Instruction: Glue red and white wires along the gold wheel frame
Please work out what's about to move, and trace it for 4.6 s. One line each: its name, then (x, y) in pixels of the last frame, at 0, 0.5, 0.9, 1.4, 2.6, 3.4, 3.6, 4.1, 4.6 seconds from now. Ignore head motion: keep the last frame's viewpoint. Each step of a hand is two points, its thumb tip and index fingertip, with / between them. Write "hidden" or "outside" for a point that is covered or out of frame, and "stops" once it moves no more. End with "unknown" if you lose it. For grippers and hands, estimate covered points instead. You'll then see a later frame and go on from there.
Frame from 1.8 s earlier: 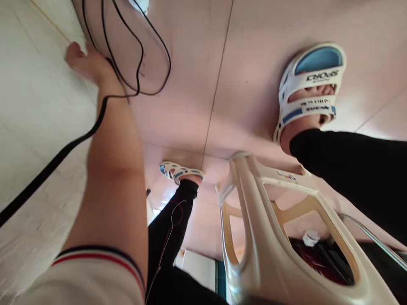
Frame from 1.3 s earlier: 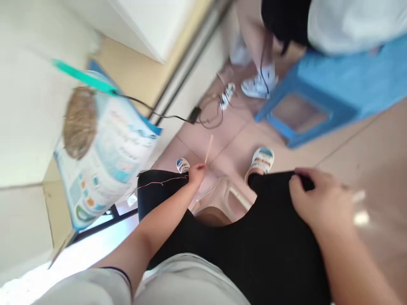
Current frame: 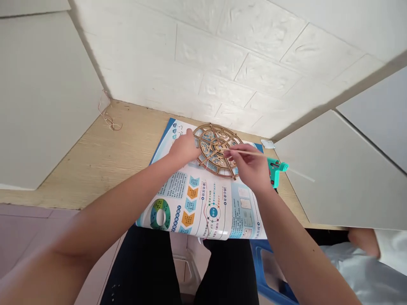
long wooden skewer: (251, 153) (254, 139) (244, 144) (240, 147) stops
red and white wire pair: (205, 185) (194, 189) (198, 198) (199, 197) (202, 197) (201, 197) (203, 196) stops
left hand: (201, 152)/(195, 137) (206, 146)/(199, 137) (207, 151)/(200, 140) stops
right hand: (230, 149)/(230, 149) (219, 148)/(221, 150) (219, 150)/(222, 151) (217, 151)/(220, 153) (212, 154)/(214, 156) (217, 151)/(219, 152) stops

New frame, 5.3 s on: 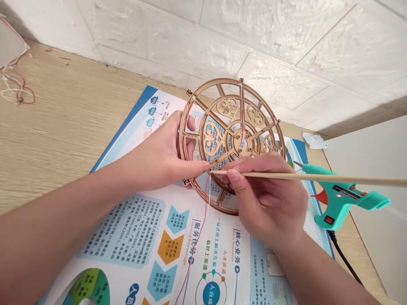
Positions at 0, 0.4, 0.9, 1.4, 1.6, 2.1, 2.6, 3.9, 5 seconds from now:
gold wheel frame: (232, 144) (234, 143) (235, 144) (235, 143) (234, 143) (234, 145) (240, 146) (251, 153) (260, 146)
long wooden skewer: (308, 177) (311, 181) (313, 182) (302, 184) (302, 181) (302, 154) (319, 134) (385, 227) (314, 254)
red and white wire pair: (206, 208) (207, 208) (208, 206) (208, 207) (212, 207) (212, 205) (213, 206) (207, 218) (224, 225)
left hand: (213, 166)/(195, 132) (216, 169)/(195, 133) (214, 168)/(195, 132) (211, 169)/(195, 133) (210, 169)/(195, 133) (211, 167)/(195, 135) (212, 169)/(195, 133) (213, 170)/(199, 133) (226, 162)/(206, 132)
right hand: (226, 172)/(232, 179) (223, 172)/(227, 179) (230, 174)/(239, 181) (224, 174)/(229, 182) (224, 173)/(227, 181) (220, 166)/(222, 173) (216, 164)/(222, 179) (258, 166)/(277, 208) (233, 190)/(242, 214)

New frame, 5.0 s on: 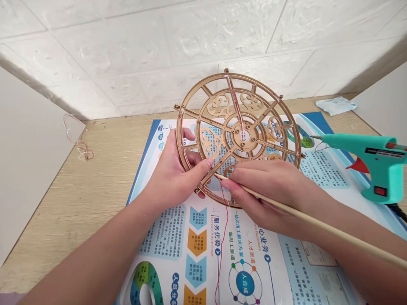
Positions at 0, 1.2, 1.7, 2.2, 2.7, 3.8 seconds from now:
long wooden skewer: (308, 219) (330, 196) (300, 242) (322, 186) (315, 179) (312, 175)
red and white wire pair: (226, 210) (232, 214) (234, 213) (230, 208) (232, 208) (234, 206)
left hand: (216, 159)/(194, 142) (225, 166)/(195, 146) (226, 164)/(196, 145) (223, 164)/(194, 145) (224, 165)/(196, 146) (222, 169)/(199, 148)
right hand: (226, 179)/(243, 199) (228, 174)/(264, 198) (231, 182)/(249, 205) (236, 174)/(251, 195) (235, 178)/(274, 202) (235, 176)/(262, 210)

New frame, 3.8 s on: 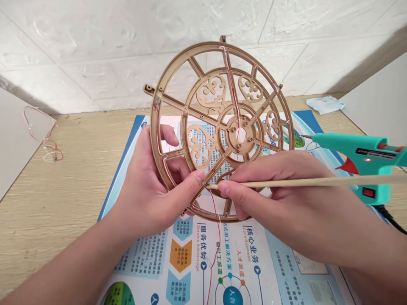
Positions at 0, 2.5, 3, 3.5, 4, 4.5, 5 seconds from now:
gold wheel frame: (224, 132) hidden hidden hidden hidden (94, 208) hidden
long wooden skewer: (308, 182) outside outside outside hidden hidden hidden
right hand: (222, 181)/(251, 222) outside outside outside unknown

